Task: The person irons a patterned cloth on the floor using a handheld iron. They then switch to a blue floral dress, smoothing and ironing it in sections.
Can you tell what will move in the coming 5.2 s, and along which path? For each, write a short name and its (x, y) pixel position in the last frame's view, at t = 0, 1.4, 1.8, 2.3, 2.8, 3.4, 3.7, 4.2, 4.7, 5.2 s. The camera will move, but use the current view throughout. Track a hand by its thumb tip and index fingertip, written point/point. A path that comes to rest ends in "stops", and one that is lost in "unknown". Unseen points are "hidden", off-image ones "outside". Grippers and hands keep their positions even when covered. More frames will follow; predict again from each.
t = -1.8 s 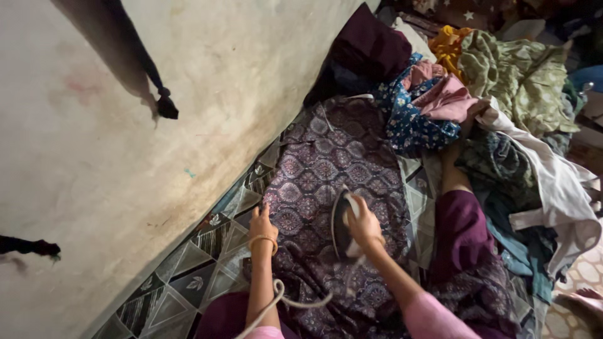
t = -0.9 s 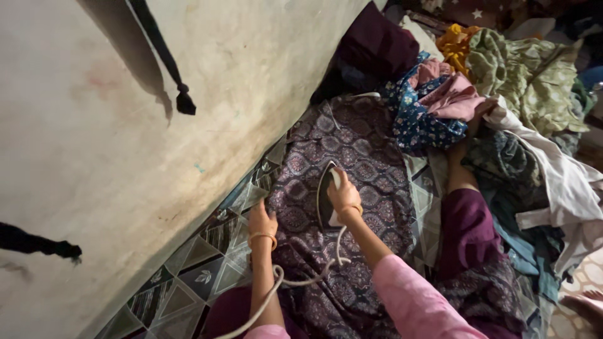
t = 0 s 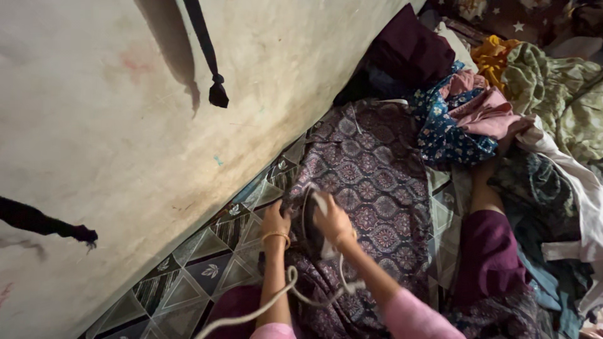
black and white clothes iron: (317, 221) (298, 216) (325, 223) (357, 219) (392, 222) (402, 231) (396, 259) (437, 245) (448, 221) (399, 247)
purple patterned cloth: (363, 218) (364, 220) (364, 220) (364, 220) (364, 220) (364, 220) (364, 220) (360, 244) (339, 230) (354, 266)
left hand: (288, 209)/(278, 200) (264, 194)/(270, 193) (277, 200)/(270, 198) (283, 210)/(267, 199) (279, 211)/(270, 199) (280, 207)/(267, 200) (293, 218)/(270, 204) (281, 252)/(263, 243) (414, 290)/(407, 274) (382, 337)/(371, 337)
right hand: (318, 209)/(320, 194) (293, 207)/(295, 191) (327, 211)/(331, 195) (360, 205)/(366, 191) (401, 208)/(411, 195) (410, 213)/(422, 203) (403, 246)/(411, 230) (454, 235)/(465, 217) (458, 207)/(468, 191) (402, 230)/(405, 212)

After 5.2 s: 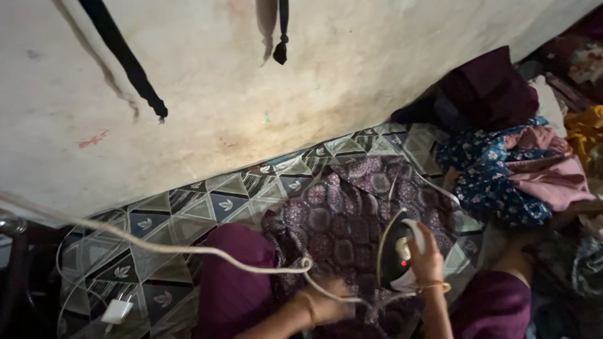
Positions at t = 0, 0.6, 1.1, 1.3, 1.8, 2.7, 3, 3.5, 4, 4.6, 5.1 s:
black and white clothes iron: (400, 252) (404, 264) (403, 263) (405, 260) (407, 258) (435, 233) (446, 215) (429, 246) (385, 210) (376, 177) (353, 163)
purple patterned cloth: (349, 240) (360, 236) (363, 236) (357, 228) (365, 213) stops
left hand: (347, 313)/(339, 310) (308, 205)/(304, 202) (333, 198)/(333, 197) (378, 244)/(385, 222) (360, 156)/(351, 138) (300, 180)/(292, 171) (302, 180)/(295, 172) (303, 181)/(292, 172) (297, 175)/(305, 162) (305, 161)/(303, 150) (305, 161)/(302, 153)
right hand: (409, 238)/(420, 224) (409, 250)/(421, 237) (411, 252)/(423, 238) (410, 251)/(424, 237) (410, 250)/(424, 236) (445, 221)/(461, 215) (461, 201)/(474, 196) (443, 236)/(460, 228) (393, 200)/(407, 194) (384, 163)/(398, 157) (359, 148)/(371, 141)

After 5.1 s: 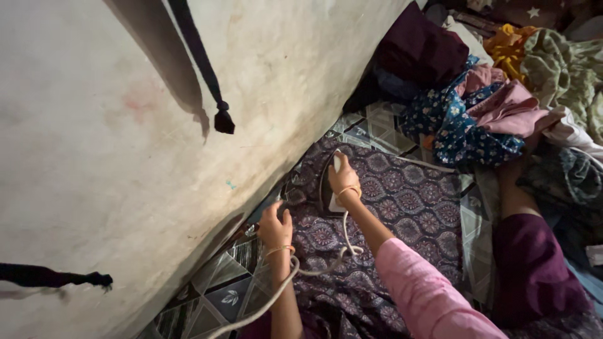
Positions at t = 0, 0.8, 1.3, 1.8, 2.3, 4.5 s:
black and white clothes iron: (333, 184) (309, 212) (314, 261) (348, 193) (431, 234) (221, 260)
purple patterned cloth: (372, 235) (372, 235) (372, 235) (372, 235) (372, 235) (367, 253)
left hand: (287, 210)/(279, 202) (286, 208)/(279, 201) (275, 209)/(273, 205) (277, 212)/(274, 209) (283, 213)/(281, 208) outside
right hand: (331, 167)/(338, 155) (301, 198)/(297, 183) (312, 273)/(302, 254) (353, 182)/(353, 170) (440, 215)/(451, 203) (421, 267)/(445, 249)

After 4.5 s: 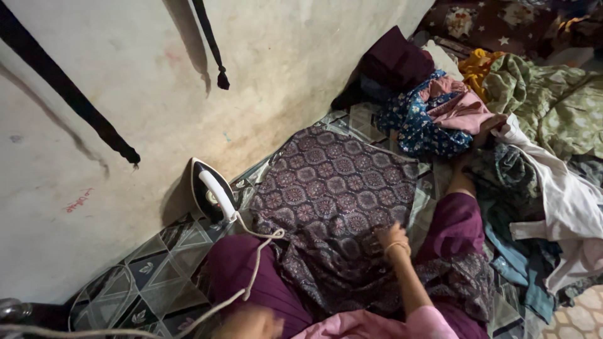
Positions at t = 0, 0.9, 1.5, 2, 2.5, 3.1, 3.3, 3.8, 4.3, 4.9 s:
purple patterned cloth: (334, 221) (343, 229) (350, 210) (569, 222) outside (545, 202) stops
blue floral dress: (417, 122) (417, 122) (417, 122) (417, 122) (417, 122) (413, 113) (416, 119) (400, 159) (326, 239) (339, 238)
light pink garment: (462, 112) (462, 112) (462, 112) (462, 112) (462, 112) (462, 112) (462, 112) (451, 116) (388, 189) (381, 189)
left hand: (281, 306)/(274, 307) (322, 173)/(331, 172) (397, 171)/(408, 164) (429, 227)/(448, 217) (351, 211)/(343, 194) (348, 216)/(343, 197) (347, 216)/(342, 197) (345, 212)/(339, 193) (320, 257)/(312, 243) (322, 217)/(311, 203)
right hand: (372, 229)/(395, 218) (367, 184)/(362, 179) (378, 212)/(377, 198) outside outside (418, 129)/(414, 126) (395, 125)/(399, 124) (377, 196)/(377, 191) (332, 299)/(336, 297) (361, 226)/(372, 199)

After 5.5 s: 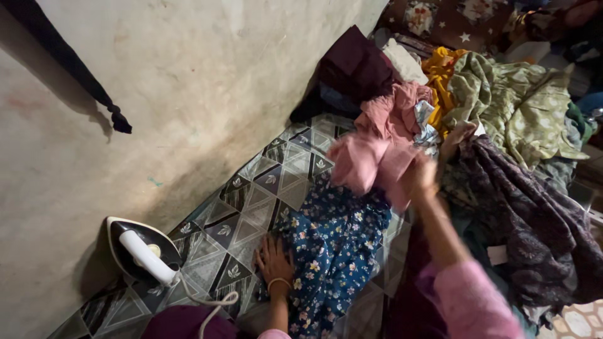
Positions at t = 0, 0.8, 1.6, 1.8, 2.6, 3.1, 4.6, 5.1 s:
blue floral dress: (330, 247) (324, 250) (317, 323) (329, 327) outside outside (300, 229) (310, 203)
light pink garment: (377, 168) (407, 103) stops
left hand: (290, 250)/(277, 237) (289, 250)/(277, 237) (288, 261)/(278, 260) (307, 258)/(294, 238) (260, 252)/(265, 249) outside/(294, 331) (243, 213)/(242, 213) (256, 184)/(250, 189)
right hand: (413, 150)/(403, 149) (343, 242)/(351, 231) (358, 260)/(361, 258) (325, 277)/(343, 259) (402, 275)/(393, 265) (350, 307)/(350, 301) (356, 228)/(366, 221) (376, 165)/(383, 170)

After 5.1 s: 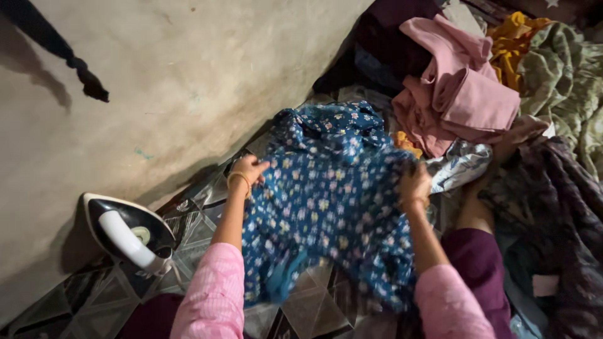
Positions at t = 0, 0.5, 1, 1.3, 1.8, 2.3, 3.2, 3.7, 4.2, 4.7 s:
blue floral dress: (330, 198) (331, 191) (330, 190) (331, 197) (333, 197) (334, 195) (328, 216) (326, 211) stops
left hand: (268, 165)/(261, 169) (286, 251)/(277, 248) (290, 269)/(279, 261) (288, 262)/(275, 261) (276, 257)/(269, 261) (275, 260)/(268, 261) (251, 281)/(248, 266) (247, 288)/(248, 280) (253, 290)/(253, 287) (266, 203)/(252, 198)
right hand: (407, 159)/(414, 165) (352, 241)/(363, 225) (369, 274)/(371, 268) (354, 277)/(352, 273) (309, 269)/(307, 263) (356, 268)/(359, 262) (368, 304)/(374, 291) (269, 311)/(274, 304) (299, 316)/(297, 310) (383, 211)/(400, 210)

